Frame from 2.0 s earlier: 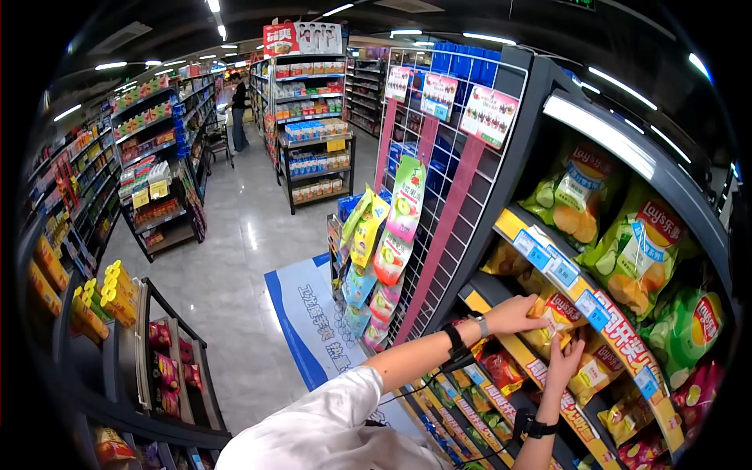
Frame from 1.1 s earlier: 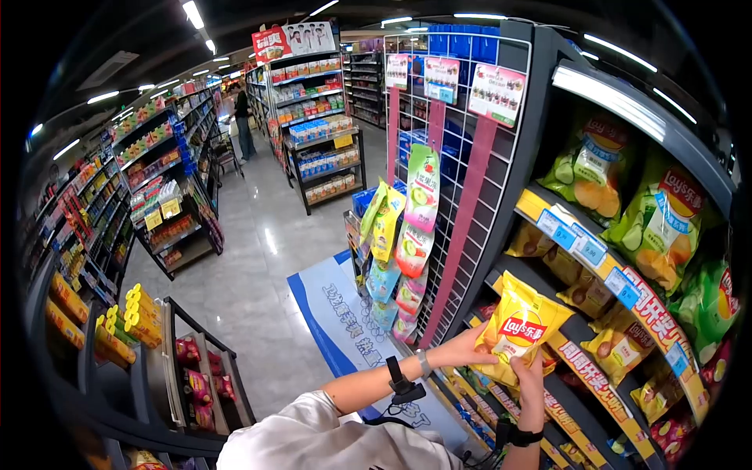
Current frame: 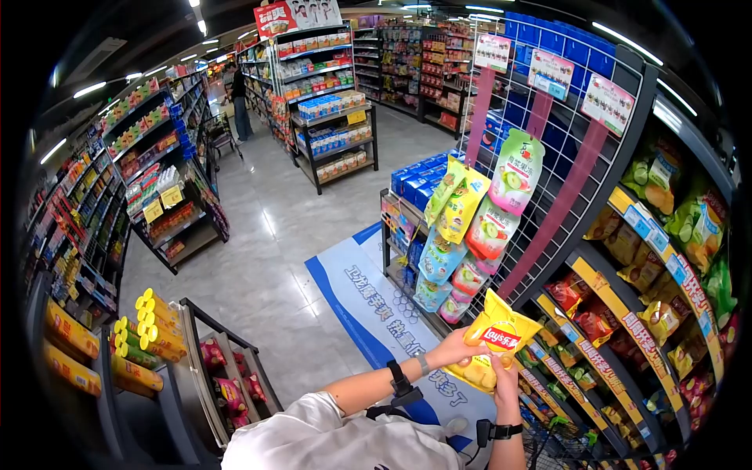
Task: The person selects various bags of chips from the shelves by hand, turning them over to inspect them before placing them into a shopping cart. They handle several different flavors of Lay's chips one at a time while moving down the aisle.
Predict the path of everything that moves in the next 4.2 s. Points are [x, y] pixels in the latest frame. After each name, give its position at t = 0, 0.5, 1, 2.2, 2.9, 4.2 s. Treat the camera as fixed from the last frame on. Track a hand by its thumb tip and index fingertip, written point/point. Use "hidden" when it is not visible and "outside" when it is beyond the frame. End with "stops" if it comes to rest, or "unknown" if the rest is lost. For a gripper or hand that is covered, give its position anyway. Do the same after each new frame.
yellow Lay's chip bag: [491, 344] [479, 348] [544, 357] outside outside outside
yellow Lay's chip bag: [662, 317] [662, 317] [662, 317] [662, 317] [662, 317] [622, 297]
left hand: [486, 348]/[488, 337] [482, 358]/[484, 343] [509, 369]/[509, 361] [592, 431]/[587, 428] [600, 390]/[599, 387] [621, 303]/[619, 280]
right hand: [493, 356]/[497, 345] [487, 366]/[492, 357] [513, 381]/[519, 370] outside outside [635, 301]/[637, 293]

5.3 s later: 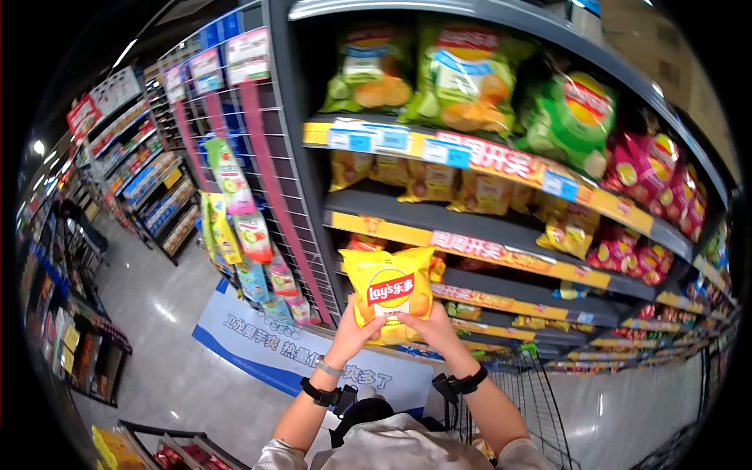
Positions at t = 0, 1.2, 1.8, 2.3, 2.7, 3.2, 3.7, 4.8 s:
yellow Lay's chip bag: [537, 415] [537, 415] [537, 415] [537, 415] [537, 415] [537, 415] [537, 415] [507, 414]
yellow Lay's chip bag: [390, 294] [357, 267] [398, 280] [512, 354] [505, 440] [491, 444] [481, 441] [475, 446]
left hand: [384, 316]/[374, 295] [338, 294]/[327, 266] [363, 292]/[362, 264] [486, 347]/[496, 324] [543, 360]/[548, 349] [529, 363]/[531, 350] [513, 374]/[514, 363] [480, 382]/[486, 373]
right hand: [401, 313]/[403, 298] [356, 291]/[359, 275] [394, 302]/[400, 286] [518, 368]/[525, 361] [510, 442]/[509, 445] [492, 441]/[493, 449] [487, 448]/[487, 449] [488, 416]/[492, 412]

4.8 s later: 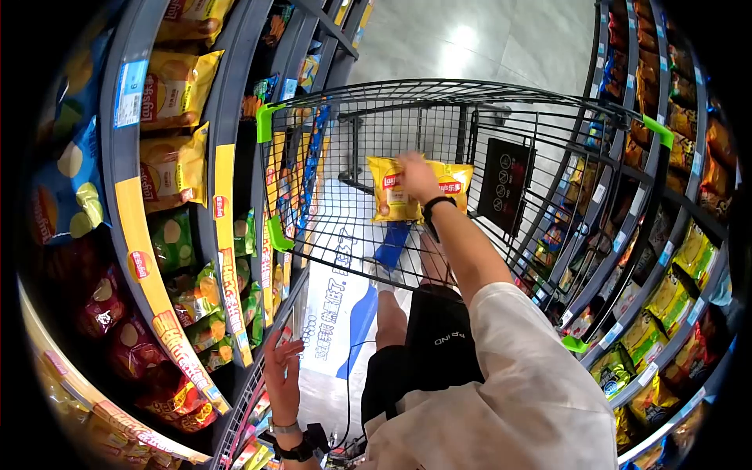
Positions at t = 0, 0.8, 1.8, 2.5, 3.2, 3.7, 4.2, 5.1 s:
yellow Lay's chip bag: [394, 189] [405, 179] stops
lime green Lay's chip bag: hidden hidden hidden hidden hidden outside outside [194, 462]
left hand: [295, 354]/[281, 329] [254, 411]/[236, 398] unknown
right hand: [397, 179]/[392, 166] [388, 193]/[386, 186] unknown

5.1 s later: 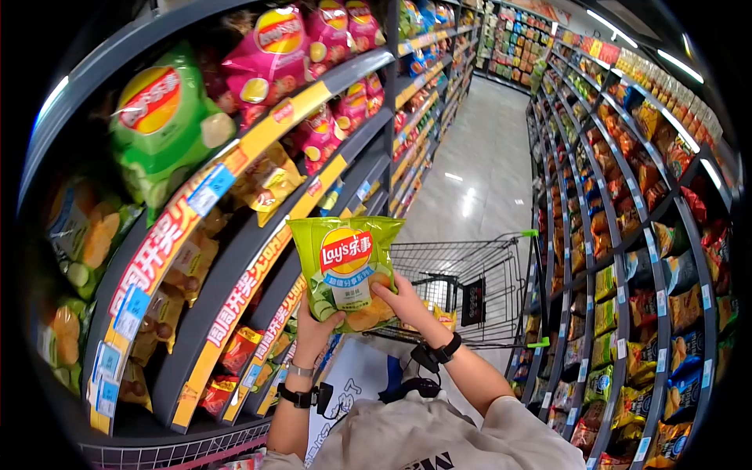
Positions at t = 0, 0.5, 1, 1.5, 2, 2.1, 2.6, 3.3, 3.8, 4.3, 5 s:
yellow Lay's chip bag: hidden hidden [419, 300] [418, 306] [422, 316] [427, 315] [428, 307] [428, 307] hidden hidden hidden
lime green Lay's chip bag: [347, 271] [400, 258] [393, 296] [394, 310] [394, 310] [394, 310] [395, 306] [412, 306] stops
lime green Lay's chip bag: [61, 341] [61, 341] [61, 341] [61, 341] [61, 341] [61, 341] [61, 341] [61, 341] [61, 341] [61, 341] [49, 324]
left hand: [344, 310]/[322, 280] [381, 284]/[363, 267] [362, 303]/[351, 293] [347, 327]/[336, 315] [359, 317]/[350, 310] [360, 314]/[351, 306] [353, 320]/[344, 312] [347, 333]/[339, 322] [295, 349]/[286, 336] [203, 427]/[187, 411] outside
right hand: [372, 284]/[372, 270] [417, 262]/[414, 260] [397, 296]/[399, 298] [424, 303]/[426, 309] [424, 320]/[430, 323] [430, 319]/[434, 320] [405, 307]/[410, 310] [424, 311]/[429, 311] [415, 301]/[419, 308] [300, 307]/[293, 302] [61, 350]/[51, 288]

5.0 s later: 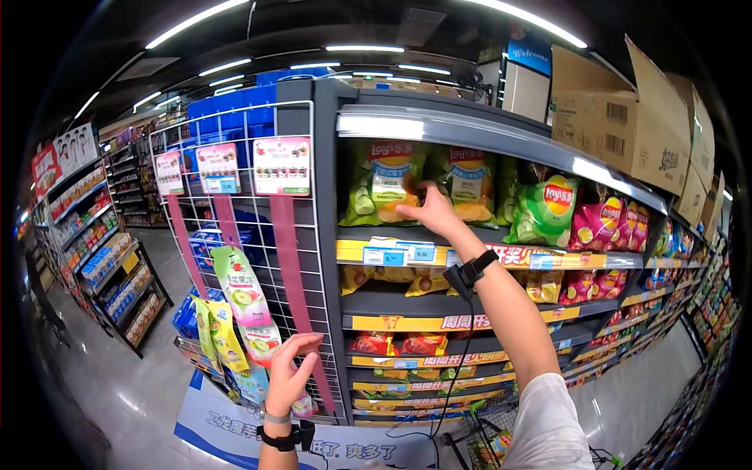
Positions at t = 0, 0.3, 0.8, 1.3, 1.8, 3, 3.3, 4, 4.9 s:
lime green Lay's chip bag: [385, 183] [384, 183] [410, 233] [485, 320] [509, 346] [489, 337] [506, 332] [558, 368] [487, 423]
left hand: [314, 352]/[317, 336] [308, 337]/[310, 322] [326, 322]/[339, 303] [457, 358]/[450, 316] [481, 365]/[484, 340] [475, 357]/[475, 342] [497, 354]/[496, 340] [515, 307]/[512, 298] [498, 292]/[495, 290]
right hand: [398, 205]/[422, 182] [394, 198]/[420, 183] [444, 242]/[451, 219] [493, 359]/[522, 330] [507, 371]/[521, 357] [497, 359]/[512, 342] [522, 355]/[533, 339] [572, 380]/[571, 373] [486, 448]/[485, 452]

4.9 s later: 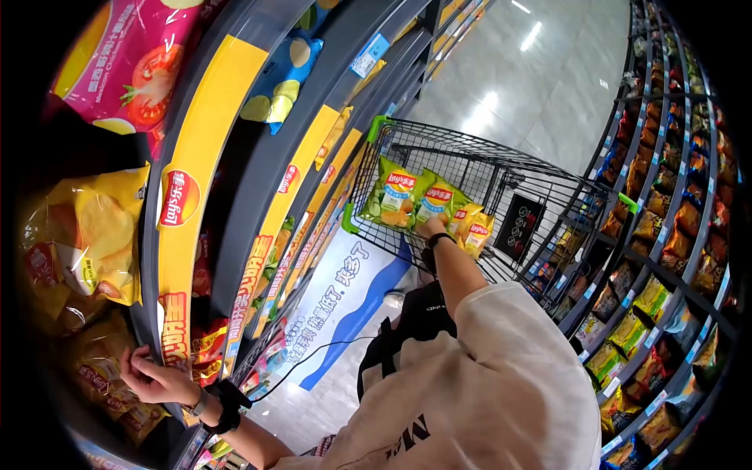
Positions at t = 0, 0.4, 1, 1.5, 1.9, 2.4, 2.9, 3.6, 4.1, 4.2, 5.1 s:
green Lay's bag with black top: hidden hidden hidden hidden hidden outside [234, 365] [317, 269] [391, 216] [410, 208] [494, 186]
left hand: [130, 356]/[126, 344] [130, 350]/[126, 339] [143, 398]/[140, 397] unknown
right hand: [421, 221]/[426, 220] [437, 214]/[441, 211] [386, 191]/[374, 169] unknown

